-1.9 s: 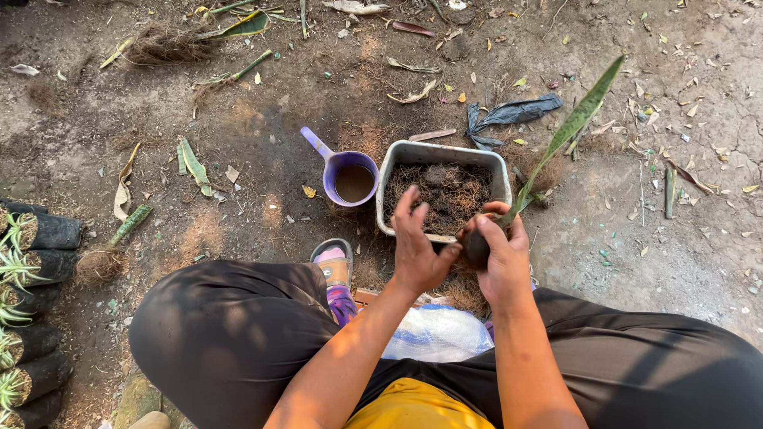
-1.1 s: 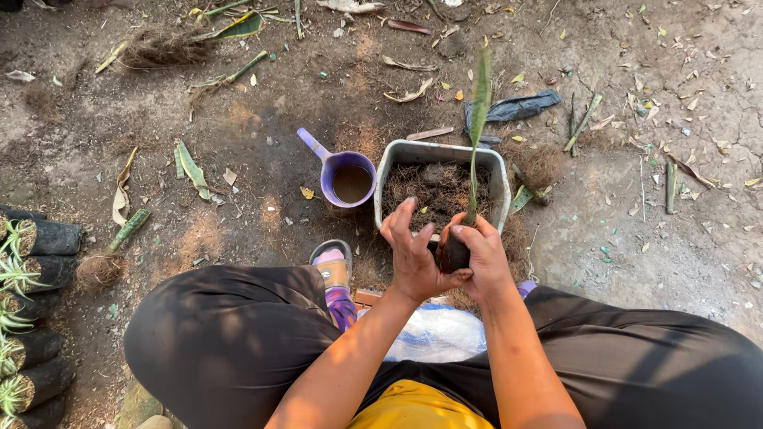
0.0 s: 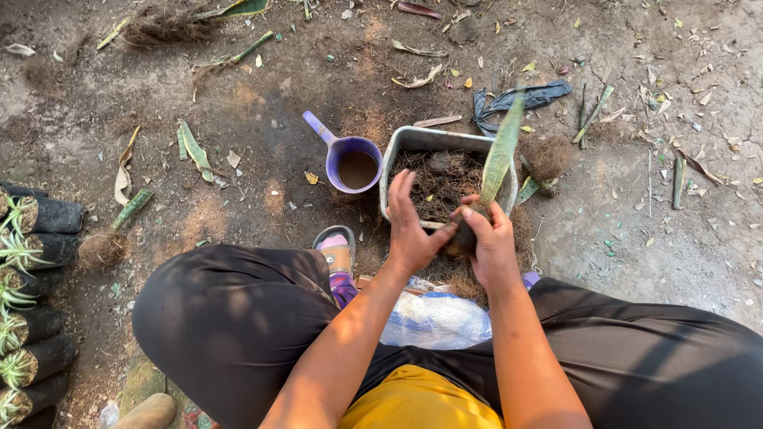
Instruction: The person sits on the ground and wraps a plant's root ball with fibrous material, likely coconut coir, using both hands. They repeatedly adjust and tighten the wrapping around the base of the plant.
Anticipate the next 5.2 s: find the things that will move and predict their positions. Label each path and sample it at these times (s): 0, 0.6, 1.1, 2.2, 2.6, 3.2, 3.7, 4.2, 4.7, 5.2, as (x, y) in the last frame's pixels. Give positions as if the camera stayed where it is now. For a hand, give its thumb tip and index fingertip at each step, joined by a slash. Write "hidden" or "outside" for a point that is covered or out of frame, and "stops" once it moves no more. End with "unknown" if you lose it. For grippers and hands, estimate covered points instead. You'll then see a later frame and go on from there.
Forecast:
snake plant with soil root ball: (466, 231) (478, 231) (481, 229) (471, 232) (480, 229) (469, 216) (469, 220) (472, 219) (469, 219) (478, 221)
left hand: (457, 224)/(410, 173) (467, 230)/(423, 172) (479, 249)/(433, 183) (473, 254)/(440, 191) (477, 257)/(448, 196) (474, 248)/(438, 186) (473, 242)/(442, 183) (478, 246)/(444, 180) stops
right hand: (467, 208)/(468, 197) (480, 206)/(485, 198) (477, 215)/(486, 203) (468, 209)/(475, 200) (484, 205)/(482, 199) (485, 202)/(473, 195) (472, 198)/(475, 184) (473, 205)/(475, 186) (468, 204)/(476, 185) (486, 196)/(487, 186)

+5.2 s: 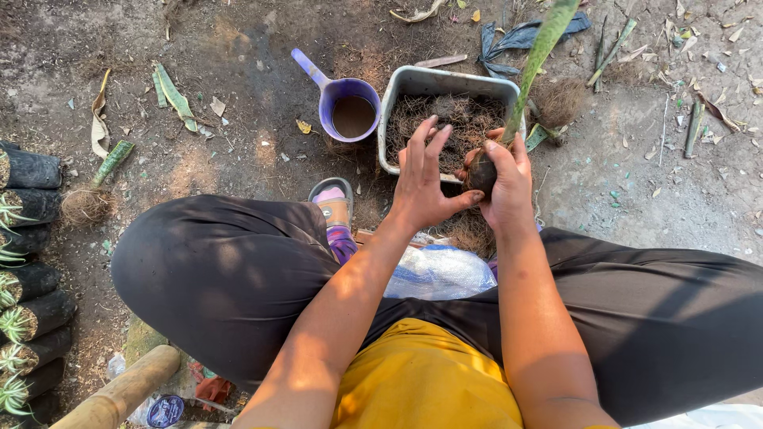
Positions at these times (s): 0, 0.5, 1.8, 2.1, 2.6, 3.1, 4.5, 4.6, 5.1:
snake plant with soil root ball: (483, 172) (478, 180) (476, 174) (472, 157) (469, 174) (485, 176) (480, 177) (483, 170) (461, 173)
left hand: (482, 198)/(446, 126) (477, 202)/(440, 130) (474, 196)/(444, 129) (472, 179)/(448, 126) (478, 203)/(448, 140) (483, 202)/(456, 140) (476, 199)/(452, 140) (475, 191)/(448, 136) (473, 207)/(452, 141)
right hand: (492, 144)/(494, 133) (477, 150)/(479, 144) (483, 148)/(479, 143) (488, 141)/(478, 133) (474, 148)/(471, 147) (499, 136)/(488, 147) (488, 140)/(486, 147) (499, 134)/(486, 139) (475, 149)/(464, 140)

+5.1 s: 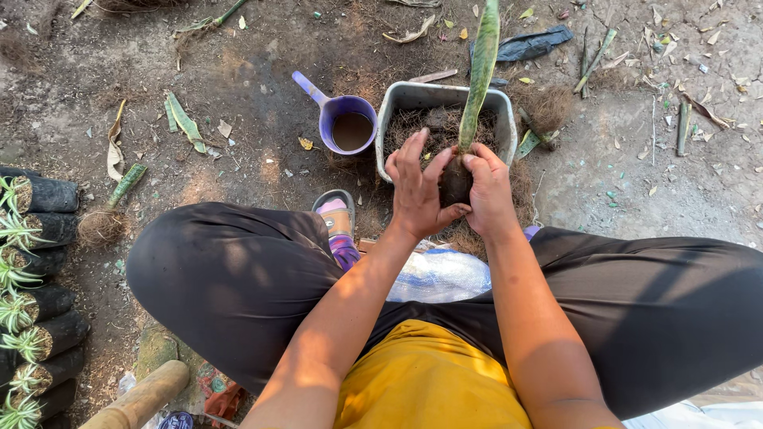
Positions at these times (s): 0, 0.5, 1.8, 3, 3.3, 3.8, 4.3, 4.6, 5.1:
snake plant with soil root ball: (455, 179) (460, 180) (464, 180) (457, 173) (459, 163) (465, 159) (462, 155) (472, 165) (469, 172)
left hand: (468, 210)/(444, 148) (474, 209)/(459, 153) (476, 210)/(465, 158) (454, 189)/(445, 148) (447, 178)/(441, 144) (454, 170)/(441, 135) (456, 174)/(433, 136) (465, 183)/(436, 139) (460, 188)/(435, 143)
right hand: (467, 156)/(457, 148) (478, 152)/(459, 148) (484, 151)/(473, 136) (475, 151)/(492, 116) (478, 154)/(489, 117) (482, 152)/(479, 133) (471, 159)/(473, 133) (493, 144)/(470, 137) (494, 146)/(465, 142)

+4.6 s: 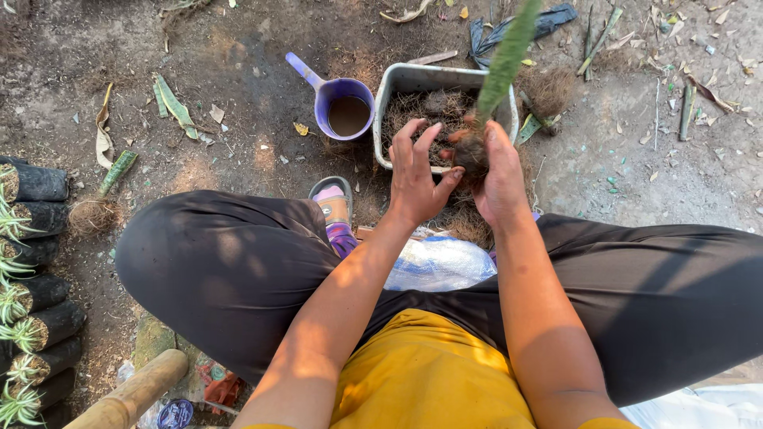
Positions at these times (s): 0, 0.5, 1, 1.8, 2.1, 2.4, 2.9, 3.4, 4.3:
left hand: (465, 169)/(436, 124) (460, 174)/(435, 128) (449, 160)/(421, 121) (465, 176)/(430, 126) (468, 190)/(433, 132) (464, 185)/(433, 133) (461, 185)/(427, 130) (462, 179)/(429, 128) (457, 177)/(426, 124)
right hand: (494, 129)/(470, 121) (495, 131)/(465, 126) (482, 136)/(470, 122) (482, 131)/(470, 124) (471, 139)/(465, 138) (473, 135)/(464, 138) (457, 143)/(461, 139) (464, 144)/(468, 138) (473, 136)/(472, 124)

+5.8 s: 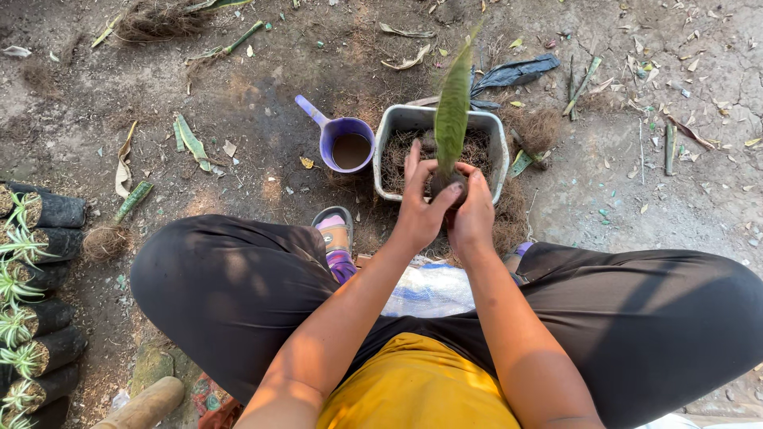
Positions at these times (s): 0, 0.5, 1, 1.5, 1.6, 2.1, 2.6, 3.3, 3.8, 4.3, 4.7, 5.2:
snake plant with soil root ball: (448, 189) (448, 217) (454, 211) (454, 223) (453, 221) (430, 201) (406, 212) (405, 229) (406, 221) (420, 195) (431, 169) (453, 165)
left hand: (456, 187)/(447, 164) (449, 217)/(459, 187) (454, 204)/(462, 176) (465, 222)/(477, 202) (461, 221)/(475, 200) (431, 174)/(417, 164) (409, 190)/(389, 189) (419, 219)/(397, 210) (416, 212)/(396, 199) (417, 188)/(408, 174) (402, 159)/(428, 142) (445, 154)/(448, 136)
right hand: (477, 172)/(453, 167) (480, 172)/(441, 197) (476, 190)/(458, 176) (468, 186)/(457, 199) (469, 190)/(456, 202) (478, 175)/(470, 157) (451, 165)/(452, 169) (423, 166)/(421, 140) (425, 167)/(425, 157) (440, 136)/(445, 123) (447, 166)/(445, 150) (470, 179)/(479, 153)

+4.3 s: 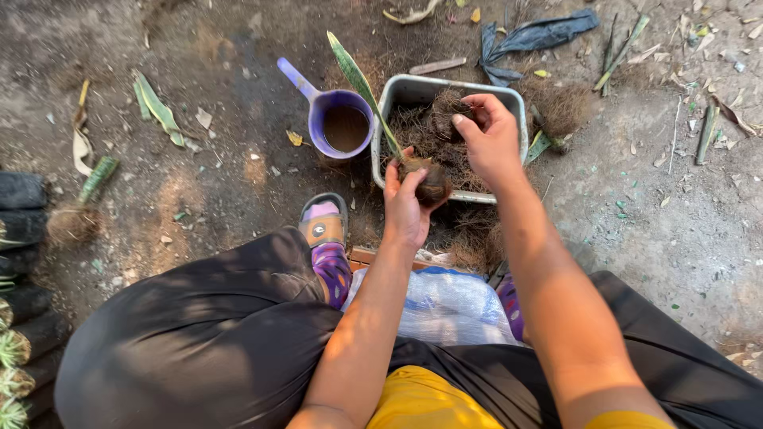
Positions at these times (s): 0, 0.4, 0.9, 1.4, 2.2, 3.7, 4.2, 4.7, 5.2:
snake plant with soil root ball: (423, 180) (440, 159) (467, 163) (454, 148) (436, 159) (440, 170) (436, 174) (439, 181) (447, 179)
clump of dark wet soil: (452, 114) (445, 148) hidden hidden hidden hidden hidden hidden hidden
left hand: (421, 173)/(411, 154) (406, 146)/(437, 125) (458, 146)/(461, 120) (466, 129)/(460, 107) (424, 125)/(441, 130) (454, 190)/(451, 143) (448, 190)/(444, 150) (437, 172)/(448, 147) (438, 170)/(457, 147)
right hand: (451, 114)/(457, 97) (459, 160)/(457, 139) (487, 187)/(502, 159) (482, 187)/(492, 164) (444, 192)/(487, 138) (470, 203)/(513, 150) (465, 204)/(491, 160) (462, 212)/(489, 171) (468, 211)/(466, 176)

